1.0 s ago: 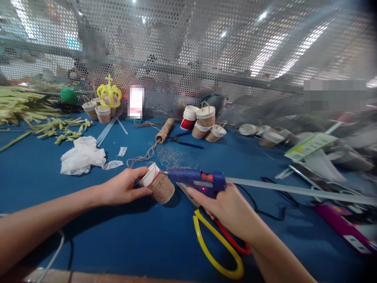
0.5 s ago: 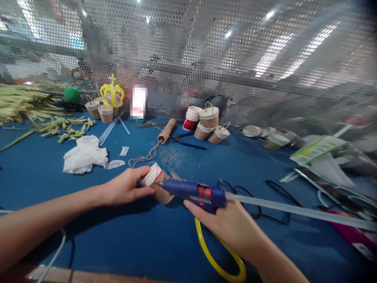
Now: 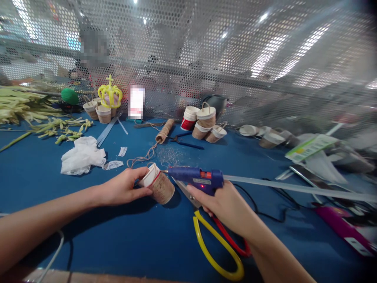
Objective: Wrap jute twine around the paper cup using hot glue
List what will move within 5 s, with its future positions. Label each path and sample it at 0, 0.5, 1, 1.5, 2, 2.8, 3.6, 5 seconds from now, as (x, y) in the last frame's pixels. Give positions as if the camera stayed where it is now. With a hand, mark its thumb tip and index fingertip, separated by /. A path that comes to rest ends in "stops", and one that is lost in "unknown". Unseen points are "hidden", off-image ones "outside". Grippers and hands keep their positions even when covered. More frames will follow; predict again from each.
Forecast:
twine-wrapped paper cup: (158, 184) (157, 180) (155, 174) (161, 188) (162, 200) (161, 198) (169, 211) (164, 200)
blue hot glue gun: (198, 178) (199, 167) (189, 151) (188, 156) stops
short piece of jute twine: hidden hidden hidden hidden hidden (171, 172) (172, 175) (177, 162)
left hand: (167, 193)/(168, 187) (168, 188)/(170, 183) (167, 183)/(171, 176) (169, 201)/(168, 197) (170, 210)/(169, 205) (169, 207)/(168, 202) (173, 227)/(178, 224) (173, 207)/(171, 201)
right hand: (202, 187)/(212, 203) (204, 179)/(209, 189) (204, 156)/(210, 166) (187, 155)/(185, 168) (174, 168)/(173, 179) (190, 167)/(190, 185) (197, 160)/(184, 169) (188, 184)/(186, 180)

